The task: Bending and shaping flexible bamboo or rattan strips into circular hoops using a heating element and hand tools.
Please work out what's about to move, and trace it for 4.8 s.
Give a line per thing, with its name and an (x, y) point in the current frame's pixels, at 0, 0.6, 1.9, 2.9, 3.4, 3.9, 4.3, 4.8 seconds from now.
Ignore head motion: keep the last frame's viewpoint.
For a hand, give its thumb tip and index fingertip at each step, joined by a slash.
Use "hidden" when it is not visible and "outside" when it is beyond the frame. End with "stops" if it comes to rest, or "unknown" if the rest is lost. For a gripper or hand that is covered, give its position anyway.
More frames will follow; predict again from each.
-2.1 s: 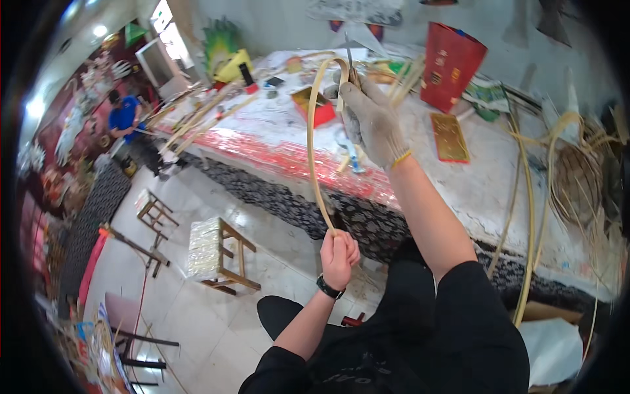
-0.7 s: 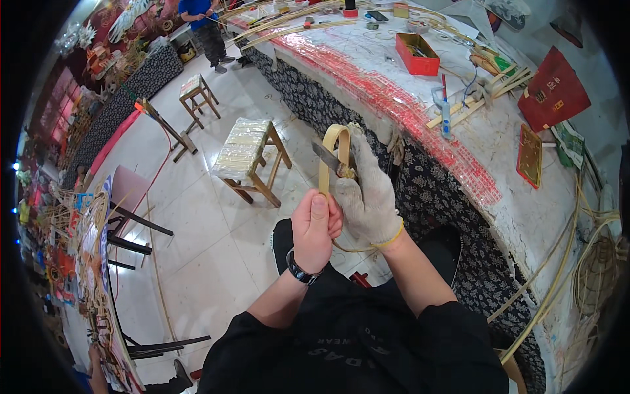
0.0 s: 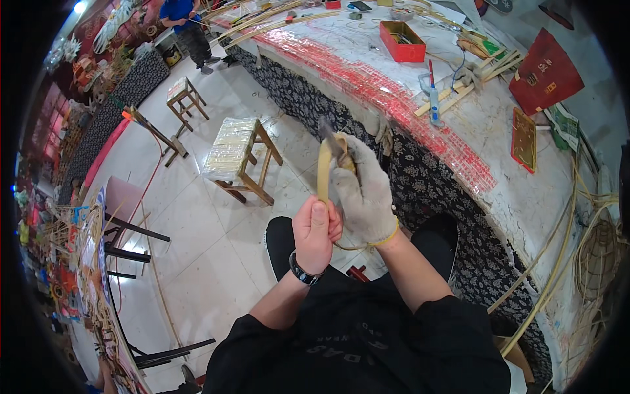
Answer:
hooked bamboo strip: (323, 182) (316, 186) (322, 190) (320, 198) (317, 196) (331, 199) (334, 204) (307, 194)
small knife: (337, 150) (327, 167) (333, 166) (336, 177) (332, 172) (343, 169) (350, 167) (364, 171)
left hand: (312, 202)/(328, 219) (309, 203)/(325, 217) (318, 211)/(331, 218) (315, 220)/(327, 206) (314, 215)/(325, 221) (329, 214)/(329, 219) (329, 220)/(331, 226) (310, 212)/(320, 222)
right hand: (339, 170)/(345, 137) (336, 183)/(347, 137) (333, 183)/(340, 157) (336, 196)/(339, 167) (336, 196)/(334, 179) (336, 217)/(332, 196) (339, 207)/(339, 183) (357, 194)/(353, 186)

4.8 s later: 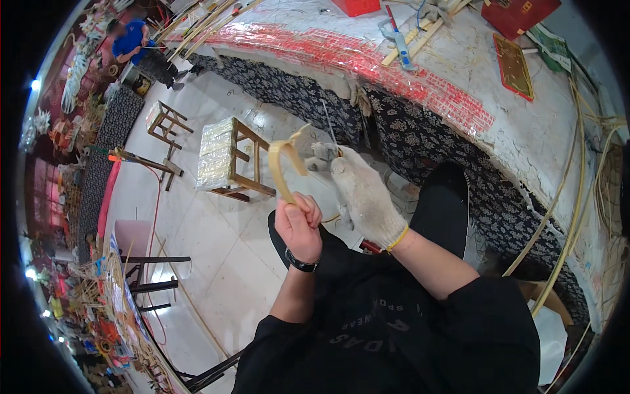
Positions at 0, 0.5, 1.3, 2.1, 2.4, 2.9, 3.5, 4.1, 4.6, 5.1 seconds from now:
hooked bamboo strip: (282, 185) (270, 186) (169, 170) (287, 75) (346, 155) (361, 126) (364, 124) (361, 124) (382, 84) (380, 83)
small knife: (336, 144) (319, 149) (272, 107) (371, 48) (398, 92) (479, 50) (472, 86) (466, 84) (467, 90) (465, 89)
left hand: (288, 204)/(305, 210) (277, 205)/(290, 199) (218, 232)/(217, 236) (123, 157)/(131, 124) (251, 162)/(266, 154) (351, 140)/(360, 153) (354, 138)/(361, 152) (349, 139)/(356, 153) (374, 82)/(373, 83) (376, 85)/(371, 87)
right hand: (334, 171)/(330, 163) (299, 169)/(301, 155) (267, 135)/(273, 145) (395, 47)/(386, 40) (422, 78)/(411, 77) (473, 62)/(469, 53) (478, 91)/(478, 102) (476, 89)/(475, 96) stops

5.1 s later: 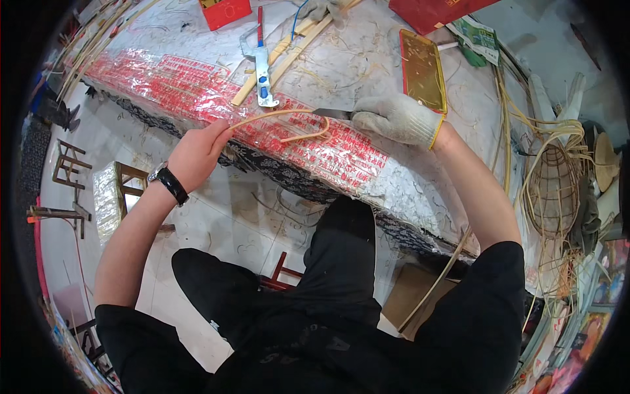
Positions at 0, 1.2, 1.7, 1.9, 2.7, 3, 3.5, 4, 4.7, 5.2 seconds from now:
hooked bamboo strip: (234, 126) (88, 219) (66, 252) (189, 210) (365, 146) (375, 146) (387, 158) (392, 157) (345, 164) (343, 167)
small knife: (349, 115) (483, 23) hidden (619, 175) (405, 127) (403, 132) (353, 157) (192, 196) (260, 190) (281, 178)
right hand: (360, 121)/(360, 120) (470, 50)/(465, 21) unknown

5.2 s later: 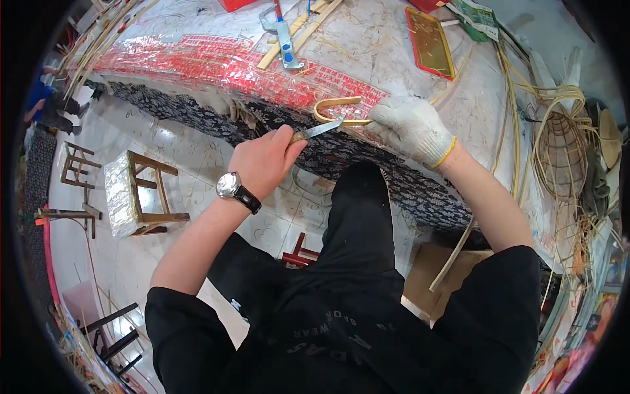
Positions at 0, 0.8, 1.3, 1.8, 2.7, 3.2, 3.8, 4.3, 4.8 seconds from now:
hooked bamboo strip: (366, 122) (363, 123) (361, 122) (358, 119) (365, 121) (367, 125) (359, 95) (361, 108) (363, 124)
small knife: (307, 134) (317, 140) (317, 138) (307, 127) (305, 138) (312, 137) (334, 121) (327, 130) (307, 132)
left hand: (303, 143)/(283, 145) (315, 151)/(295, 156) (316, 149)/(298, 157) (310, 141)/(291, 149) (299, 148)/(281, 147) (309, 151)/(291, 153) (326, 139)/(315, 138) (329, 159)/(330, 153) (305, 145)/(289, 152)
right hand: (378, 130)/(383, 123) (376, 130)/(384, 124) (373, 131)/(383, 126) (370, 129)/(379, 124) (377, 127)/(383, 121) (381, 131)/(389, 125) (379, 122)/(374, 104) (369, 124)/(364, 121) (376, 130)/(385, 123)

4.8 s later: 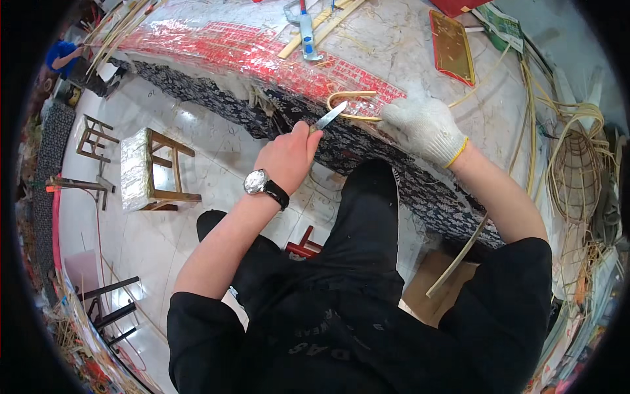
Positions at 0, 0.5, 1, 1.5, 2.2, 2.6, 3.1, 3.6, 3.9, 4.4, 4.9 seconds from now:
hooked bamboo strip: (375, 119) (373, 119) (373, 120) (381, 121) (382, 118) (363, 119) (374, 139) (376, 144) (378, 143) (386, 140) (414, 130)
small knife: (320, 123) (322, 128) (297, 118) (316, 131) (315, 109) (320, 112) (334, 129) (340, 128) (342, 126) (345, 122) (333, 128)
left hand: (317, 135)/(301, 141) (320, 137)/(301, 146) (290, 127)/(273, 133) (312, 140)/(294, 140) (308, 118)/(289, 112) (310, 121)/(294, 119) (323, 134)/(308, 129) (332, 130)/(315, 123) (333, 129)/(317, 121) (338, 127)/(323, 118) (324, 133)/(308, 127)
right hand: (387, 127)/(398, 120) (385, 125)/(396, 120) (386, 127)/(395, 122) (396, 126)/(400, 118) (395, 124)/(401, 114) (378, 129)/(376, 116) (385, 145)/(378, 130) (390, 150)/(386, 139) (392, 149)/(392, 136) (400, 134)/(401, 122) (444, 100)/(451, 91)

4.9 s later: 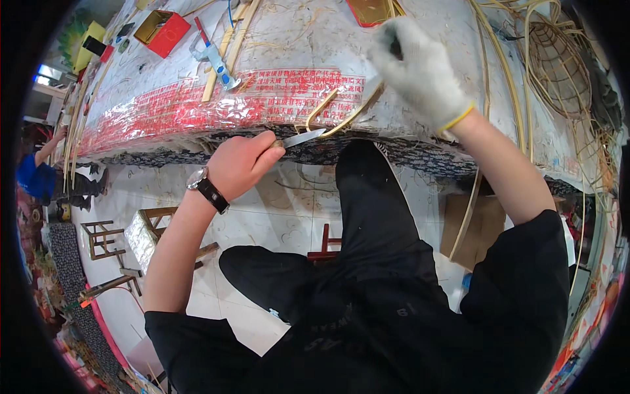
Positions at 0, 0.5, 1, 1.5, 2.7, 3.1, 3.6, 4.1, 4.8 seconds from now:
hooked bamboo strip: (364, 105) (386, 90) (356, 83) (343, 69) (328, 82) (327, 81) (332, 71) (335, 65) (321, 60)
small knife: (286, 142) (240, 170) hidden hidden (292, 153) (310, 168) (311, 161) (315, 149) (319, 126)
left hand: (280, 152)/(264, 152) (244, 186)/(240, 201) (215, 210)/(224, 228) (258, 220)/(260, 225) (285, 167)/(272, 169) (314, 179)/(298, 187) (314, 171)/(304, 180) (319, 161)/(312, 171) (327, 144)/(326, 146)
right hand: (381, 60)/(384, 46) (396, 64)/(398, 54) (344, 20)/outside (328, 27)/outside (306, 47)/(308, 42) (307, 43)/(308, 40) (312, 37)/(311, 30) (315, 28)/(312, 14) (229, 63)/(226, 65)

